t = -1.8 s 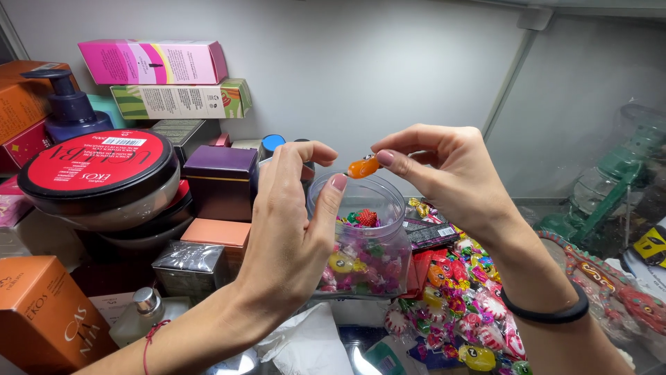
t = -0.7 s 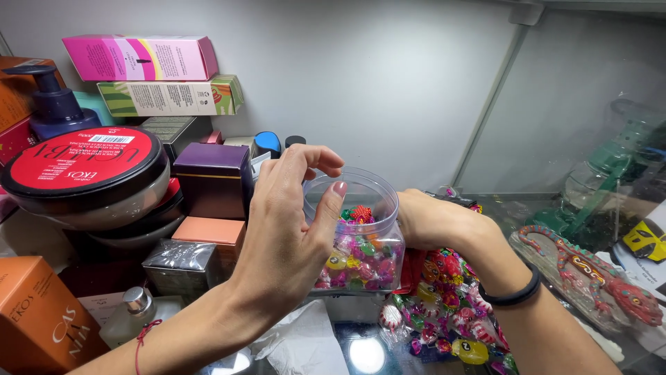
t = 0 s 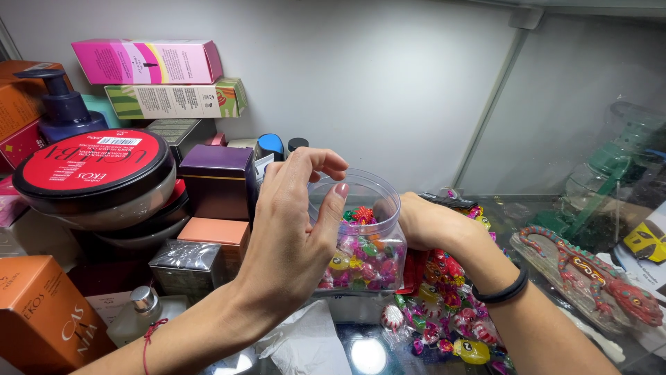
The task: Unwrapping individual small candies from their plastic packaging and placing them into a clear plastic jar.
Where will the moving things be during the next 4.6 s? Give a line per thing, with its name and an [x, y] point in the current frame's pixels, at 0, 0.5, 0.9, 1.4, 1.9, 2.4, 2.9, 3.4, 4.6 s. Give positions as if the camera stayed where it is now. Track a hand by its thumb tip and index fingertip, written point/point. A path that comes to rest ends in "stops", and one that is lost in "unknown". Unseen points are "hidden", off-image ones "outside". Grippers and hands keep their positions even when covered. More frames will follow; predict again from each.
small pink wrapped candy: hidden hidden hidden [388, 135] [352, 164] [351, 173] [349, 169] hidden hidden
left hand: [337, 189]/[344, 174] [336, 188]/[345, 174] [336, 188]/[345, 173] [336, 179]/[342, 171] [334, 172]/[333, 186] [346, 181]/[342, 175] [337, 177]/[333, 182] [348, 204]/[356, 196] [349, 203]/[356, 200]
right hand: [377, 231]/[396, 226] [378, 240]/[392, 230] [391, 212]/[399, 213] [390, 137]/[389, 125] [370, 168]/[365, 153] [365, 168]/[358, 165] [364, 168]/[353, 160] [462, 209]/[453, 201] [514, 260]/[479, 237]

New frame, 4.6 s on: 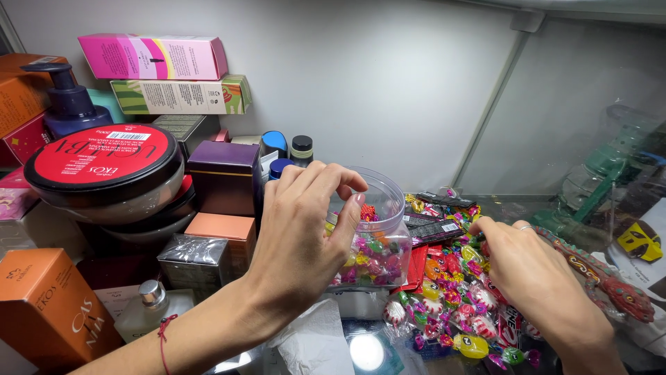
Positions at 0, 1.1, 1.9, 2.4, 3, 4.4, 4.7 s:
left hand: [355, 200]/[363, 198] [343, 186]/[351, 184] [343, 181]/[348, 179] [341, 179]/[346, 177] [344, 178]/[354, 164] [330, 185]/[349, 174] [329, 186]/[349, 176]
right hand: [512, 258]/[478, 236] [382, 181]/[382, 164] [386, 180]/[386, 162] [382, 190]/[379, 164] [386, 179]/[377, 167] [469, 207]/[462, 194] [482, 241]/[473, 232]

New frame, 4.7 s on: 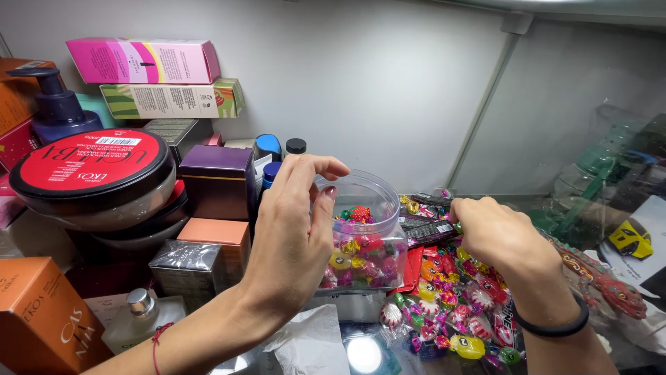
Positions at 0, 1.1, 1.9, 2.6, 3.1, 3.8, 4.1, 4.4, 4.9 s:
green wrapped candy: hidden [375, 182] [363, 193] [362, 192] [366, 187] hidden hidden hidden hidden
left hand: [325, 188]/[344, 178] [343, 188]/[347, 158] [342, 190]/[350, 191] [347, 188]/[352, 186] [352, 193]/[348, 197] [347, 189]/[337, 193] [348, 195]/[337, 198] [348, 197]/[339, 203] [348, 197]/[341, 205]
right hand: [478, 241]/[468, 232] [391, 188]/[393, 168] [376, 205]/[374, 184] [372, 205]/[373, 187] [380, 191]/[375, 180] [408, 172]/[405, 160] [409, 189]/[407, 179] [423, 296]/[427, 288] [429, 297]/[425, 285]

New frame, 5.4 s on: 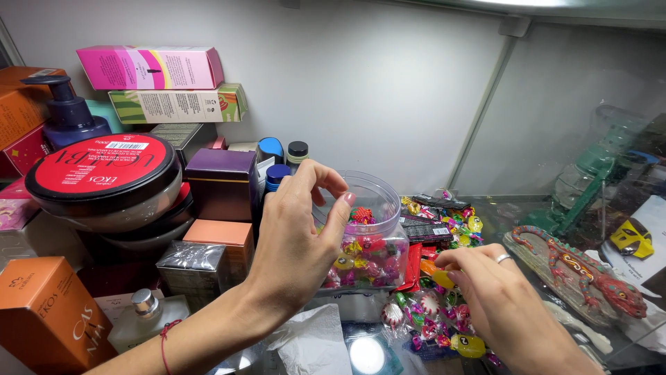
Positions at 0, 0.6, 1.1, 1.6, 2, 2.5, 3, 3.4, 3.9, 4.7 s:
yellow wrapped candy: [439, 275] [356, 182] [355, 181] [355, 183] [359, 178] [359, 184] hidden hidden hidden hidden
yellow wrapped candy: [468, 345] [468, 345] [468, 345] [468, 345] [468, 345] [468, 345] [468, 345] [468, 345] [471, 350] [426, 193]
left hand: [347, 198]/[341, 203] [344, 185]/[348, 165] [333, 186]/[335, 181] [332, 187]/[336, 188] [350, 184]/[349, 177] [340, 185]/[340, 181] [337, 189]/[330, 168] [337, 191]/[334, 172] [342, 195]/[339, 177] [343, 198]/[344, 183]
right hand: [454, 275]/[441, 263] [370, 183]/[354, 174] [371, 189]/[361, 171] [362, 204]/[363, 170] [371, 185]/[360, 171] [373, 181]/[357, 179] [366, 197]/[355, 194] [415, 200]/[408, 188] [468, 360]/[457, 338] [416, 206]/[418, 178]

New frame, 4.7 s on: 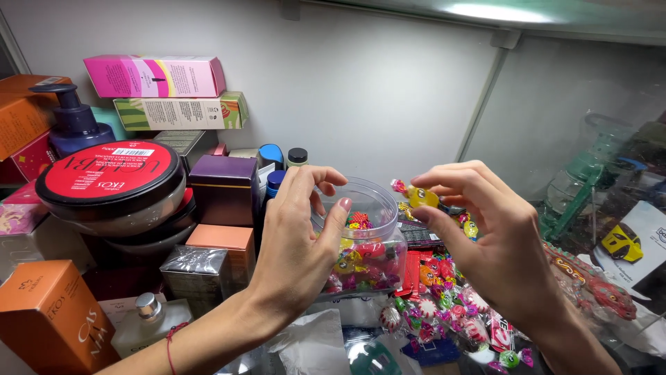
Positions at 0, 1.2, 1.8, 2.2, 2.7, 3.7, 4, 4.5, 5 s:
yellow wrapped candy: [423, 198] [365, 185] [361, 185] [361, 182] [360, 181] hidden hidden hidden hidden
black candy packet with barcode: [420, 236] [420, 236] [420, 236] [420, 236] [420, 236] [420, 236] [420, 236] [420, 236] [430, 254]
left hand: [343, 203]/[344, 189] [338, 199]/[350, 186] [340, 198]/[347, 178] [339, 195]/[349, 176] [339, 188]/[344, 195] [339, 197]/[337, 178] stops
right hand: [413, 211]/[415, 184] [363, 202]/[366, 176] [375, 196]/[368, 174] [379, 187]/[366, 169] [381, 182]/[370, 177] [415, 164]/[404, 161] [412, 208]/[395, 215] [404, 219]/[406, 205] [403, 219]/[383, 200]

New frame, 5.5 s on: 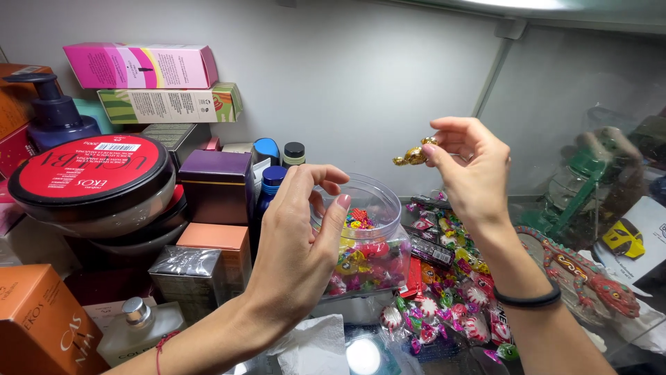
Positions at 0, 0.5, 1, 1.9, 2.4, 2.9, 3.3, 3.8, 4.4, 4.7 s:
gold foil wrapped candy: [415, 155] [375, 181] [366, 186] [414, 157] [367, 196] [351, 202] [350, 198] [349, 204] [373, 203] [354, 199]
left hand: [342, 199]/[345, 186] [357, 194]/[353, 197] [344, 187]/[341, 208] [328, 178]/[330, 206] [369, 214]/[362, 207] [352, 212]/[353, 202] [375, 212]/[364, 190] [349, 220]/[366, 201] [352, 194]/[353, 203] [338, 177]/[337, 196]
right hand: [423, 146]/[431, 126] [394, 175]/[404, 147] [388, 180]/[397, 155] [435, 145]/[463, 151] [387, 185]/[421, 187] [373, 204]/[366, 187] [377, 199]/[375, 193] [380, 192]/[375, 192] [361, 211]/[381, 182] [363, 211]/[363, 186]

